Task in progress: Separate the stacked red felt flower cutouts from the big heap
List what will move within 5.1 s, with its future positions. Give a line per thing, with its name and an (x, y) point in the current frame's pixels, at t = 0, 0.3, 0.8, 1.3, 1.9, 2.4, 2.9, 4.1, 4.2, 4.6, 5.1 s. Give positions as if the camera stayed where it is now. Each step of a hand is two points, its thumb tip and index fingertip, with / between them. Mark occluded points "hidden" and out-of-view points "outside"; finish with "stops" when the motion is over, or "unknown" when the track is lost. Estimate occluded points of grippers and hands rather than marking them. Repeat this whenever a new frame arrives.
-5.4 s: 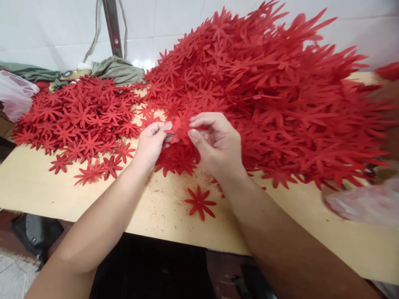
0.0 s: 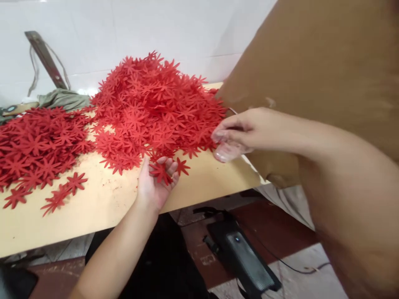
stack of red felt flower cutouts: (161, 170) hidden hidden hidden hidden hidden hidden hidden hidden (128, 170) (130, 177)
left hand: (147, 157)/(163, 160) (141, 158)/(152, 160) (111, 149)/(124, 140) (123, 157)/(129, 137) (110, 143)/(108, 137) (118, 145)/(116, 134) (118, 151)/(130, 139) (112, 125)/(102, 114) (112, 125)/(102, 114) (102, 139)/(101, 122) (103, 148)/(103, 129)

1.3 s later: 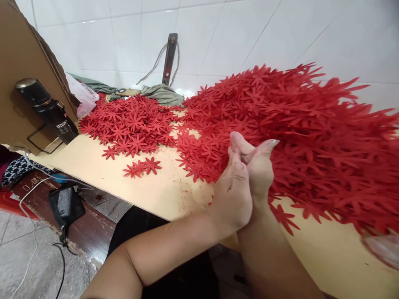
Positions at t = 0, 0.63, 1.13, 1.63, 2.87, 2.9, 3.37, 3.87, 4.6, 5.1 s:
stack of red felt flower cutouts: hidden hidden hidden hidden hidden hidden (242, 178) (240, 186) (223, 182) (218, 179)
left hand: (238, 161)/(249, 144) (221, 141)/(208, 134) (234, 146)/(226, 134) (222, 152)/(245, 146) (260, 123)/(231, 109) (260, 123)/(231, 109) (231, 134)/(225, 116) (229, 143)/(226, 124) (216, 147)/(242, 132) (200, 149)/(214, 136)
right hand: (279, 141)/(231, 137) (275, 149)/(213, 142) (261, 143)/(217, 147) (238, 146)/(272, 123) (371, 163)/(252, 122) (371, 163)/(252, 122) (328, 163)/(243, 125) (300, 158)/(243, 123) unknown

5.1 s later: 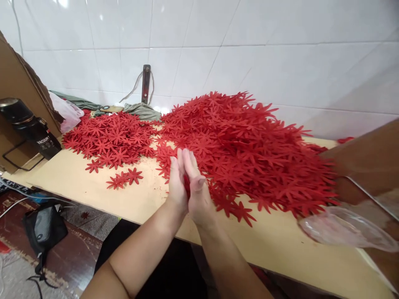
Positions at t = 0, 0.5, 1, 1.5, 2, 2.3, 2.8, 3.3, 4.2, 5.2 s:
stack of red felt flower cutouts: (187, 184) (194, 176) (199, 169) (183, 159) (184, 153) (188, 155) (178, 154) (183, 156) stops
left hand: (172, 159)/(183, 147) (168, 155)/(178, 144) (197, 165)/(200, 159) (185, 150)/(187, 148) (182, 152)/(183, 150) (187, 153)/(185, 151) (176, 148)/(175, 149) (178, 152)/(179, 150) (184, 156)/(179, 158) (187, 155)/(181, 156)
right hand: (196, 178)/(183, 148) (169, 175)/(168, 151) (225, 141)/(193, 149) (182, 155)/(184, 150) (180, 154)/(183, 154) (187, 151)/(191, 163) (181, 160)/(184, 157) (193, 150)/(196, 162) (208, 147)/(212, 151) (181, 156)/(188, 147)

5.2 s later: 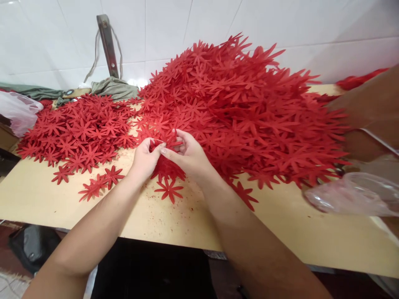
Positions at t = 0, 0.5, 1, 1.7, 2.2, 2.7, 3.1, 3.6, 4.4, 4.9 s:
stack of red felt flower cutouts: (163, 147) (166, 147) (172, 146) (168, 148) (171, 148) (170, 147) (173, 144) (167, 146) (159, 142) (164, 145)
left hand: (168, 144)/(161, 146) (167, 144)/(161, 148) (173, 143)/(163, 152) (172, 144)/(160, 152) (176, 148)/(168, 151) (176, 146)/(168, 145) (176, 143)/(167, 149) (173, 140)/(162, 152) (164, 138)/(156, 141) (172, 141)/(161, 146)
right hand: (159, 149)/(168, 131) (163, 147)/(165, 144) (167, 142)/(169, 141) (172, 136)/(174, 136) (187, 127)/(191, 135) (176, 135)/(179, 129) (176, 136)/(182, 145) (187, 127)/(193, 143) (182, 137)/(181, 127) (162, 150)/(163, 143)

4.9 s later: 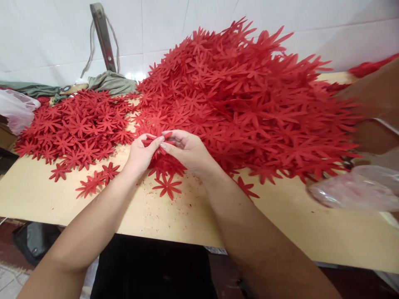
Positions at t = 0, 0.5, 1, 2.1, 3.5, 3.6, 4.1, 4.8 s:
right hand: (158, 146)/(159, 138) (170, 135)/(172, 139) (180, 123)/(189, 140) (180, 123)/(183, 140) (182, 131)/(190, 142) (177, 134)/(183, 138) (156, 146)/(161, 144) (180, 130)/(186, 131)

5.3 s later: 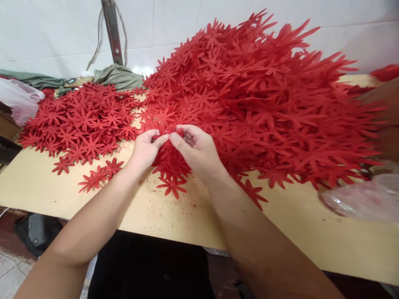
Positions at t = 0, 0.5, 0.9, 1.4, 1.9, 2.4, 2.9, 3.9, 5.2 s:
stack of red felt flower cutouts: (169, 137) (171, 138) (168, 131) (173, 137) (178, 136) (166, 134) (163, 132) (162, 132) (158, 131)
red felt flower cutout: hidden hidden hidden hidden hidden (206, 128) (191, 131) (202, 129) (191, 134)
left hand: (172, 135)/(165, 140) (172, 136)/(168, 141) (163, 132)/(161, 133) (177, 136)/(170, 142) (181, 139)/(175, 133) (172, 131)/(162, 135) (168, 124)/(157, 141) (160, 128)/(157, 136) (159, 129)/(156, 130)
right hand: (168, 135)/(172, 131) (174, 135)/(177, 135) (187, 126)/(190, 118) (171, 136)/(177, 134) (186, 130)/(193, 131) (197, 124)/(207, 126) (183, 128)/(190, 131) (192, 126)/(198, 128) (181, 132)/(186, 130)

